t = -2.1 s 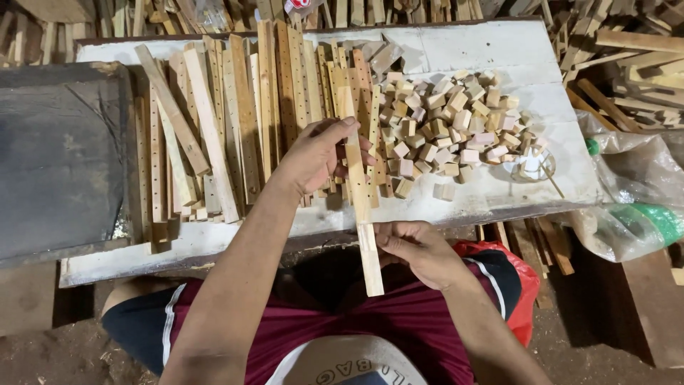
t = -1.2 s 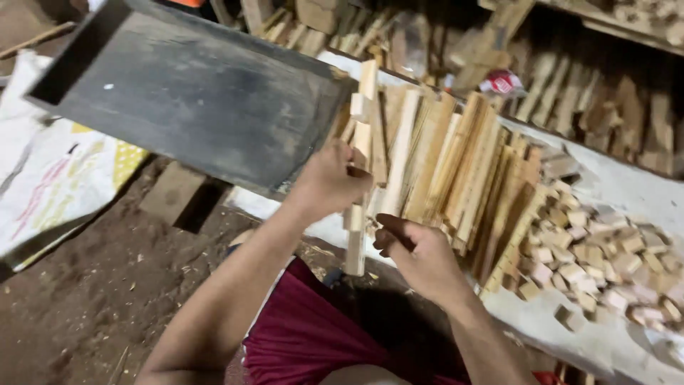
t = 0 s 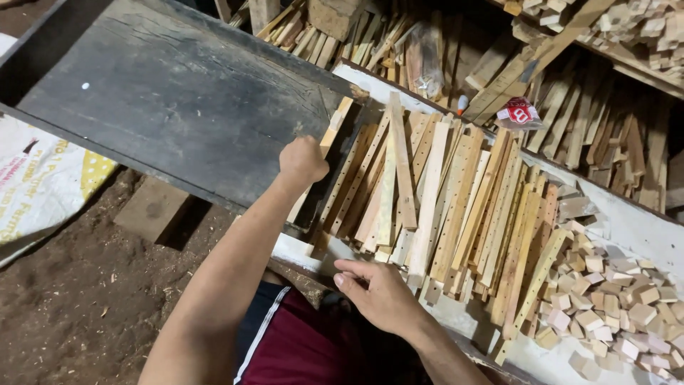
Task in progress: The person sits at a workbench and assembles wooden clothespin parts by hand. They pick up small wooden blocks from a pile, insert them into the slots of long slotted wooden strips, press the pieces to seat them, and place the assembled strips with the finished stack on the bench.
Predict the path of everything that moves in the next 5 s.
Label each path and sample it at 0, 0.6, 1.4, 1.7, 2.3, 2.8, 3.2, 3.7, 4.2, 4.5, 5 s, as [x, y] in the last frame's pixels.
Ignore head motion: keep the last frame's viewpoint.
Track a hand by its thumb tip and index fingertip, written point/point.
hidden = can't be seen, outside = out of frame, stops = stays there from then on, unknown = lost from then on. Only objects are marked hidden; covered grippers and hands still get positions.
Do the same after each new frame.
left hand: [310, 166]/[311, 164] [349, 168]/[343, 187] [583, 318]/[567, 303] [623, 352]/[604, 330] outside/[642, 373] outside/[635, 368] outside/[669, 378] outside [679, 381]/[682, 373] outside outside
right hand: [337, 278]/[334, 264] [392, 283]/[386, 257] [608, 362]/[611, 331] [632, 381]/[636, 379] outside outside outside outside outside outside outside

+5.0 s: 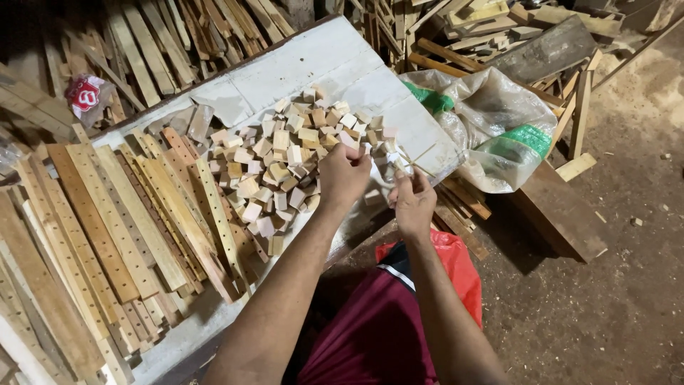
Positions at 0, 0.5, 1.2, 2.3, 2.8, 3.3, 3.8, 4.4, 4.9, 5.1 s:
small pinkish wooden block: [364, 155] [365, 164] [382, 169] hidden [374, 191] hidden hidden [370, 197] stops
small white glue cup: [398, 163] [413, 156] [420, 158] [415, 157] [416, 156] [416, 158] [416, 160] stops
left hand: [372, 161]/[364, 163] [364, 172]/[357, 167] [389, 176]/[380, 173] [386, 182]/[381, 177] [370, 191]/[365, 181] [383, 187]/[377, 180] [385, 188]/[379, 182] [359, 208]/[354, 197] [345, 222]/[342, 210] [345, 223]/[341, 212]
right hand: [401, 172]/[405, 167] [420, 164]/[422, 159] [419, 169]/[427, 161] [411, 170]/[433, 147] [410, 169]/[428, 154] [409, 172]/[431, 152] [404, 176]/[423, 155] [434, 192]/[431, 195] [403, 182]/[437, 160] [395, 176]/[425, 158]

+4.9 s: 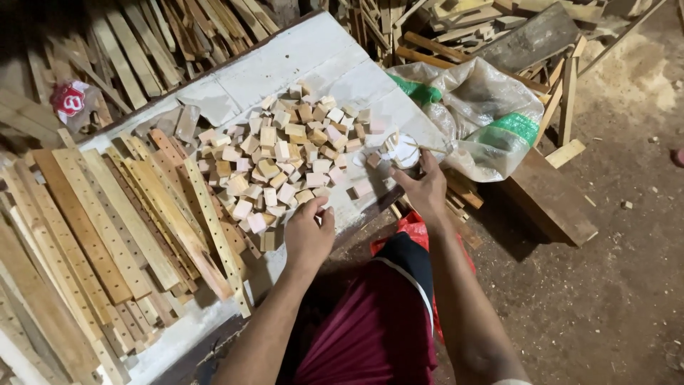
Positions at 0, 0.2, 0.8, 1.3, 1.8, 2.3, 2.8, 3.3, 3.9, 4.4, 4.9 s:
small pale wooden block: [317, 215] [317, 215] [317, 215] [317, 215] [317, 215] [317, 215] hidden hidden [309, 218] [357, 193] [347, 199]
left hand: [336, 213]/[332, 202] [336, 215]/[331, 204] [331, 216]/[327, 205] [298, 220]/[316, 218] [173, 258]/[191, 244] [135, 279]/[186, 252] [181, 267]/[196, 261] [213, 240]/[210, 233] [282, 228]/[284, 214] [350, 196]/[348, 191] [339, 202]/[336, 198]
right hand: [392, 172]/[425, 150] [384, 166]/[413, 148] [390, 175]/[425, 151] [339, 227]/[330, 212] [238, 256]/[235, 251] [168, 306]/[149, 293] [259, 229]/[254, 213] [235, 250]/[231, 228] [440, 155]/[437, 132] [424, 161]/[428, 149] [432, 155]/[429, 151]

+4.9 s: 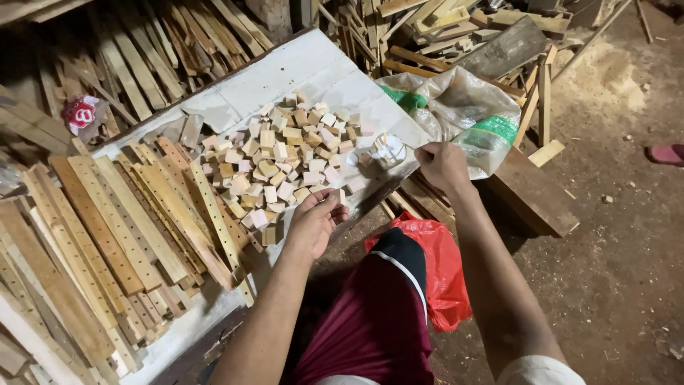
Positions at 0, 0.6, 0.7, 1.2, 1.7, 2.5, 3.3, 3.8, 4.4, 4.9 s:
small pale wooden block: [341, 197] [335, 198] [334, 198] [326, 197] [316, 202] [319, 201] [300, 223] [308, 218] [306, 207] [308, 218]
thin glue applicator stick: [409, 149] [409, 150] [409, 150] [388, 163] [329, 198] [331, 199] [341, 197] [341, 202] [346, 201] [322, 219]
left hand: [333, 196]/[330, 193] [325, 200]/[323, 195] [325, 200]/[322, 196] [318, 196]/[322, 189] [304, 204]/[311, 193] [306, 202]/[314, 189] [292, 226]/[295, 215] [302, 246]/[299, 230] [316, 229]/[309, 211] [314, 232]/[303, 206]
right hand: [417, 153]/[414, 150] [417, 151]/[419, 157] [419, 149]/[418, 156] [402, 159]/[399, 169] [344, 203]/[342, 198] [349, 205]/[344, 198] [359, 204]/[356, 206] [357, 203]/[354, 213] [363, 204]/[363, 215] [344, 223]/[345, 226]

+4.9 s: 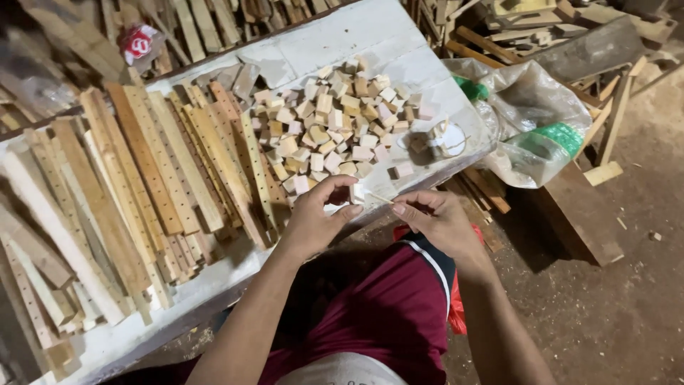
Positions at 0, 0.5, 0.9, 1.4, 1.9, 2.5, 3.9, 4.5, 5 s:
long pale drilled wooden strip: [231, 179] [231, 179] [231, 179] [231, 179] [231, 179] [231, 179] [231, 179] [220, 165] [200, 184]
small pale wooden block: [357, 195] [344, 201] [342, 202] [343, 205] [348, 195] [413, 169] [273, 201] [264, 201] [245, 190]
thin glue applicator stick: [382, 199] [369, 211] [373, 207] [369, 199] [385, 203] [466, 150] [456, 160] stops
left hand: [360, 210]/[352, 181] [347, 217]/[341, 186] [345, 218]/[339, 187] [347, 222]/[342, 190] [352, 212]/[346, 183] [411, 189]/[409, 162] [237, 218]/[229, 217] [226, 232]/[218, 229] [234, 241]/[216, 232]
right hand: [394, 207]/[393, 210] [381, 219]/[380, 209] [383, 221]/[382, 211] [382, 207]/[380, 200] [395, 210]/[393, 203] [468, 157]/[469, 150] [284, 199]/[293, 215] [277, 198]/[279, 213] [257, 187]/[253, 191]

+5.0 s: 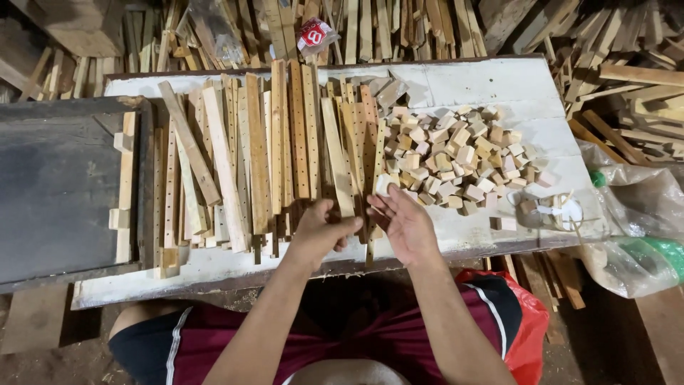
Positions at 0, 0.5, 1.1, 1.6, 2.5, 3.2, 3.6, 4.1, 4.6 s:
long pale drilled wooden strip: [340, 166] [350, 192] [337, 229] [341, 241] [335, 240] [337, 239] [346, 244] [342, 240] [341, 240]
small pale wooden block: [384, 186] [353, 187] [351, 197] [330, 220] [317, 227] [320, 229] [333, 215] [326, 228] [325, 227]
left hand: [359, 225]/[335, 211] [345, 262]/[345, 252] [310, 227]/[310, 204] [320, 231]/[317, 197] [318, 234]/[314, 205] [328, 240]/[322, 209] [312, 234]/[315, 205] [333, 243]/[327, 212] [331, 240]/[327, 208]
right hand: [393, 187]/[387, 189] [360, 189]/[359, 185] [354, 206]/[358, 201] [329, 231]/[343, 220] [329, 234]/[333, 227] [329, 238]/[333, 231] [331, 225]/[338, 222] [334, 237]/[339, 231] [332, 235]/[338, 228]

